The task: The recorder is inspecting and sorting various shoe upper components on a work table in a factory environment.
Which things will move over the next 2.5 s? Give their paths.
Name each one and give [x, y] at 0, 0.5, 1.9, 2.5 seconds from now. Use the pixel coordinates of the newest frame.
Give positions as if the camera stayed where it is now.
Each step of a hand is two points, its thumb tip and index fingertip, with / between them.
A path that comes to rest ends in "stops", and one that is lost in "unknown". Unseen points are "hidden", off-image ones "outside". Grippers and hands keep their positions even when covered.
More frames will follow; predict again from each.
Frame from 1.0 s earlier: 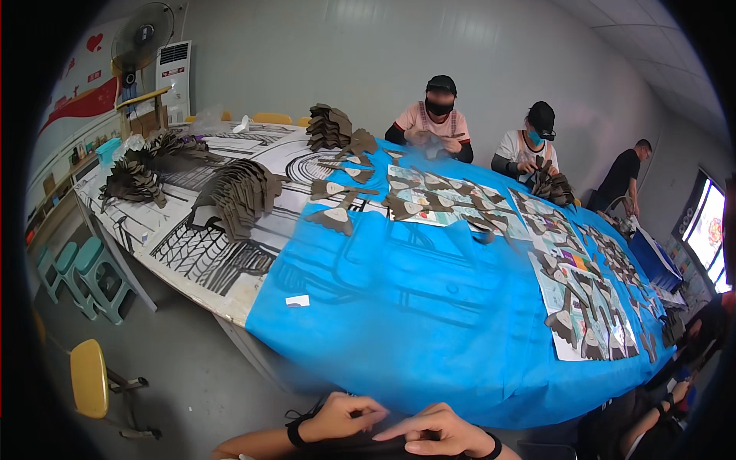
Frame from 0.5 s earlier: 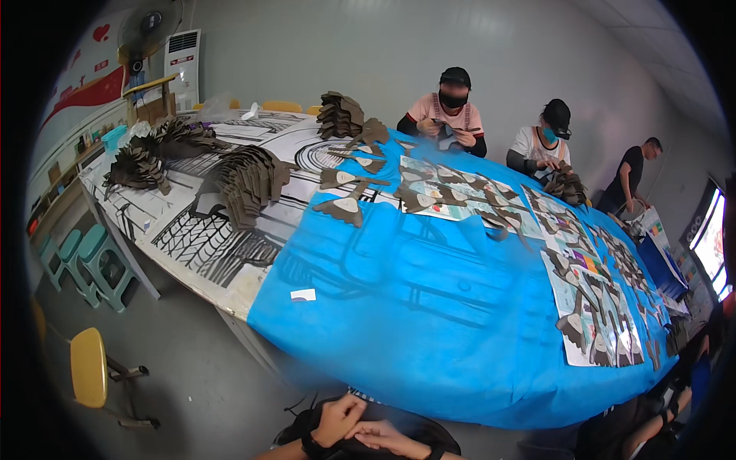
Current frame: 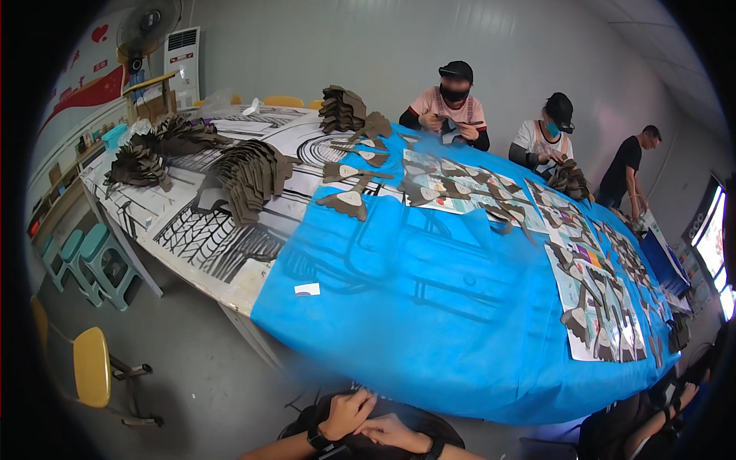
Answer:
left hand: [374, 398]/[369, 399] [418, 436]/[420, 432] outside unknown
right hand: [362, 432]/[353, 431] [367, 430]/[359, 428] [377, 432]/[365, 420] unknown

